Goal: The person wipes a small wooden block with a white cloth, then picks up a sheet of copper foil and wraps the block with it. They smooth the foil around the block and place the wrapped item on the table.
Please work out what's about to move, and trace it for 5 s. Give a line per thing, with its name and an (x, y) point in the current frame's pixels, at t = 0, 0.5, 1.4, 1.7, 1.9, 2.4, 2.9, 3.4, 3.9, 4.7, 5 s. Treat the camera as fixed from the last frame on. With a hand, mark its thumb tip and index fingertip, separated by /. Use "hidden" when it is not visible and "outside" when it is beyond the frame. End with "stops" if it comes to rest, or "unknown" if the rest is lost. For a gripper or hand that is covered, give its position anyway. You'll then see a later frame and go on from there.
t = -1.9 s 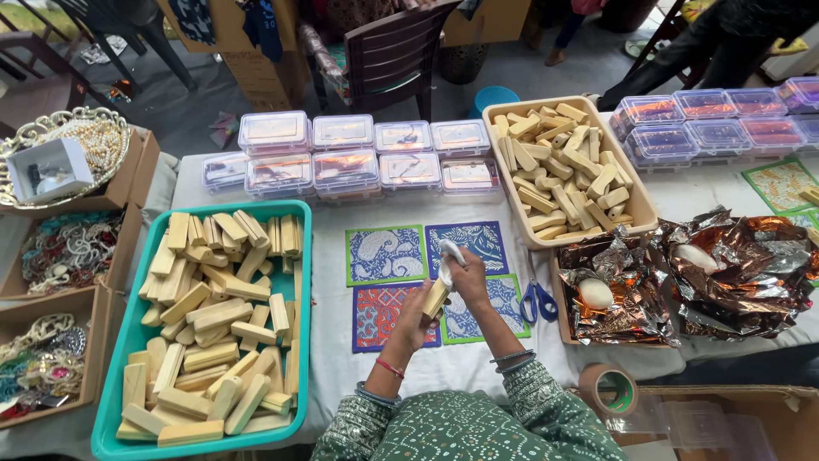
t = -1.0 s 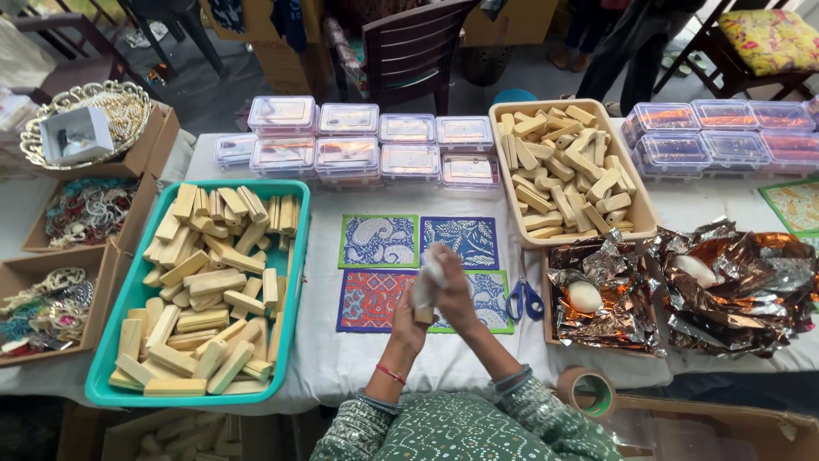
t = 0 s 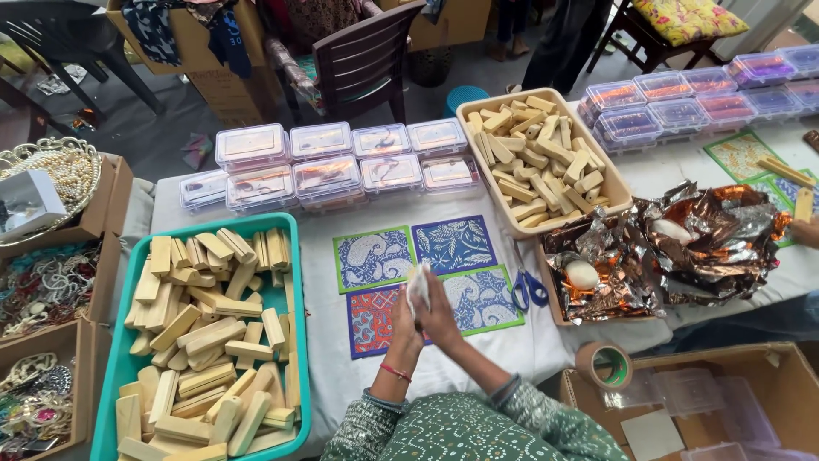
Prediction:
small grooved wooden block: (416, 301) (432, 270) (375, 318) (369, 316) stops
small grooved wooden block: (273, 329) (273, 329) (273, 329) (273, 329) (273, 329) (273, 321) (336, 281) (435, 254) (419, 259) (437, 278) (444, 285)
white cloth: (418, 288) (454, 301) (492, 295) (494, 292) (492, 292) (493, 295) (494, 292) (436, 275) (436, 270) (438, 266) (445, 258)
left hand: (401, 286)/(416, 282) (424, 270)/(434, 275) (380, 310)/(361, 304) (372, 317)/(348, 305) (344, 308)/(333, 298) (286, 320)/(272, 324) (319, 287)/(336, 279) (418, 265)/(432, 259) (424, 258)/(423, 247) (423, 263)/(429, 253) (434, 269)/(448, 268)
right hand: (415, 297)/(424, 271) (452, 309)/(449, 288) (490, 295)/(493, 281) (492, 310)/(496, 280) (491, 309)/(490, 286) (495, 314)/(492, 287) (505, 291)/(491, 284) (440, 284)/(429, 264) (445, 273)/(438, 251) (438, 265)/(440, 228) (443, 252)/(445, 242)

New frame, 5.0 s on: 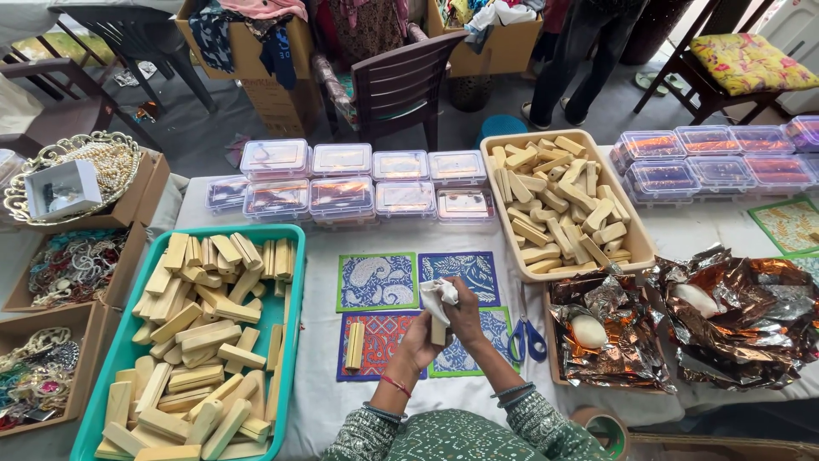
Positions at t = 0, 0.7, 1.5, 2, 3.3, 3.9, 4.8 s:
small grooved wooden block: (438, 324) (433, 303) (423, 316) (442, 319) (441, 307) (443, 312) (423, 313)
white cloth: (438, 298) (427, 333) (435, 352) (443, 286) (469, 287) (451, 279) (441, 326)
left hand: (431, 305)/(445, 306) (415, 298)/(434, 292) (394, 302)/(419, 297) (433, 303)/(445, 328) (453, 314)/(446, 302) (449, 319)/(440, 300) (417, 303)/(416, 295)
right hand: (437, 292)/(441, 282) (425, 341)/(420, 309) (436, 359)/(427, 348) (436, 283)/(437, 282) (470, 287)/(460, 287) (450, 287)/(455, 279) (441, 332)/(442, 325)

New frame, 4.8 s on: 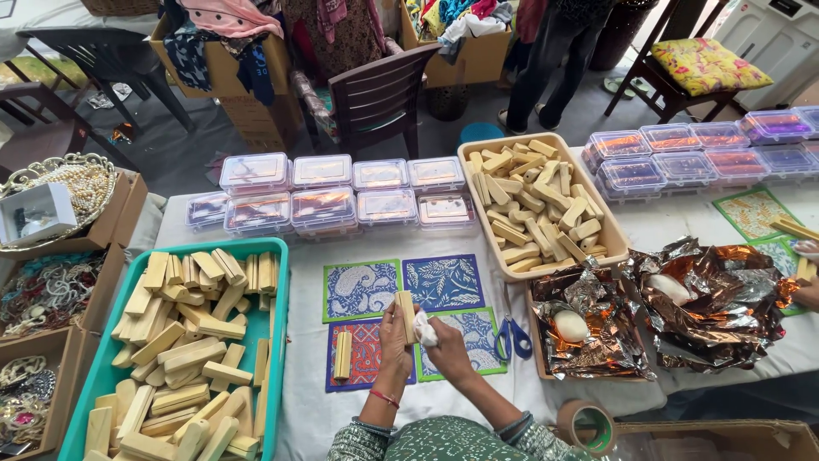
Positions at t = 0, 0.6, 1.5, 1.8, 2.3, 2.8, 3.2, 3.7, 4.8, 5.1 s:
small grooved wooden block: (407, 318) (420, 332) (418, 334) (414, 331) (408, 326) (401, 321) (429, 312) (417, 318) (403, 307) (414, 327)
white cloth: (425, 329) (424, 304) (421, 311) (406, 312) (408, 318) (421, 332) (448, 286) (426, 308) (448, 306) (421, 302)
left hand: (400, 308)/(399, 301) (401, 310)/(424, 327) (398, 309)/(415, 299) (398, 309)/(412, 301) (395, 305)/(411, 295) (383, 309)/(393, 303) (438, 323)/(441, 315) (426, 324)/(428, 315) (389, 302)/(411, 303) (402, 303)/(419, 312)
right hand: (425, 335)/(426, 328) (413, 300)/(424, 302) (416, 306)/(428, 315) (401, 314)/(406, 296) (403, 316)/(402, 294) (413, 336)/(413, 321) (440, 281)/(449, 278) (416, 310)/(415, 303) (434, 308)/(433, 296) (411, 303)/(412, 283)

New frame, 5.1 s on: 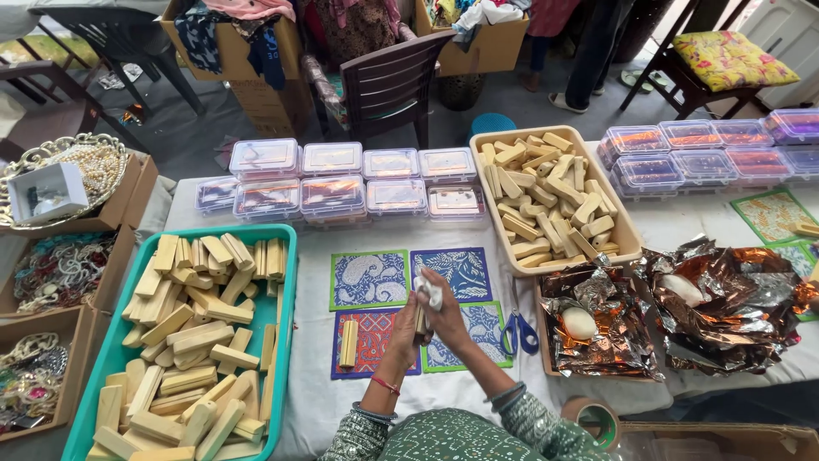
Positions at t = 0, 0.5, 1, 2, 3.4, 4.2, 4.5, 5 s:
small grooved wooden block: (421, 316) (420, 318) (431, 322) (425, 316) (353, 336) (354, 344) stops
white cloth: (429, 292) (424, 292) (437, 290) (433, 292) (492, 319) (536, 333) stops
left hand: (409, 293)/(426, 302) (411, 291)/(420, 298) (414, 298)/(428, 297) (428, 323)/(418, 301) (355, 338)/(341, 325) (417, 349)/(414, 334) (425, 348)/(422, 336) (418, 350)/(415, 340)
right hand: (418, 293)/(420, 273) (416, 297)/(417, 282) (425, 285)/(428, 289) (428, 296)/(426, 291) (488, 326)/(496, 314) (530, 365)/(534, 343) (528, 373)/(544, 347) (584, 285)/(591, 297)

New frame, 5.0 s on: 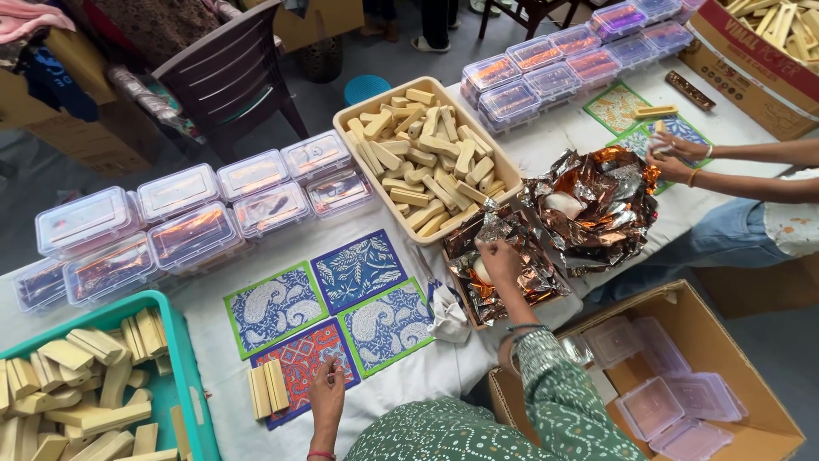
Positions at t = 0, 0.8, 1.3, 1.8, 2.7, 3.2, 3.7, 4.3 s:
copper and silver foil sheet: (503, 260) (493, 257) (484, 247) (407, 290) (387, 315) (380, 319) (385, 290) (347, 320)
left hand: (340, 367)/(334, 356) (337, 370)/(331, 362) (337, 371)/(332, 363) (323, 358)/(319, 348) (356, 338)/(353, 324) (320, 333)/(330, 322) (297, 348)/(297, 337) (295, 339)/(310, 336)
right hand: (477, 243)/(487, 251) (496, 239)/(499, 247) (504, 223)/(503, 223) (442, 278)/(429, 265) (409, 318)/(396, 311) (411, 306)/(405, 300) (417, 292)/(414, 294) (375, 352)/(361, 345)

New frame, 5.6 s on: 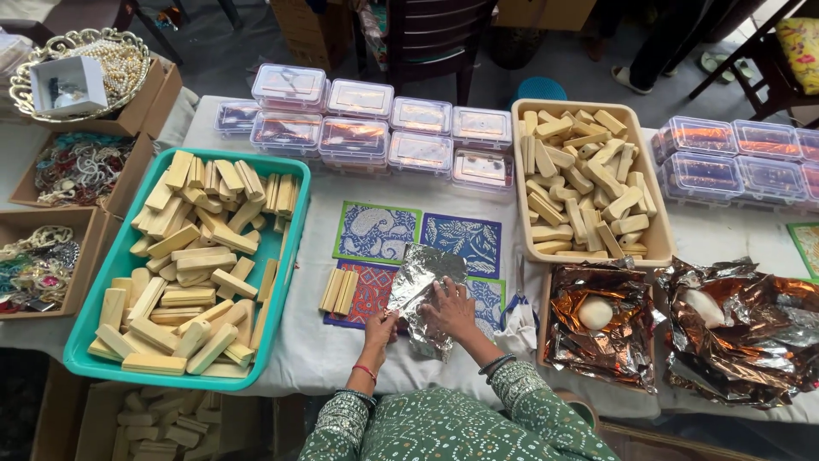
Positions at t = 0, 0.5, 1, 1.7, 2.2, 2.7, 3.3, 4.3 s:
small grooved wooden block: (346, 292) (346, 292) (346, 292) (346, 292) (346, 292) (355, 300) (429, 271) (434, 273)
left hand: (398, 310)/(396, 318) (393, 301)/(388, 304) (380, 320)/(374, 308) (431, 320)/(430, 285) (432, 334)/(424, 283) (430, 310)/(434, 285) (436, 328)/(430, 287) (437, 331)/(429, 287)
right hand: (422, 308)/(435, 281) (420, 313)/(436, 281) (418, 311)/(435, 283) (435, 297)/(443, 275) (392, 270)/(393, 253) (359, 294)/(356, 287) (429, 279)/(435, 267) (440, 260)/(446, 243)

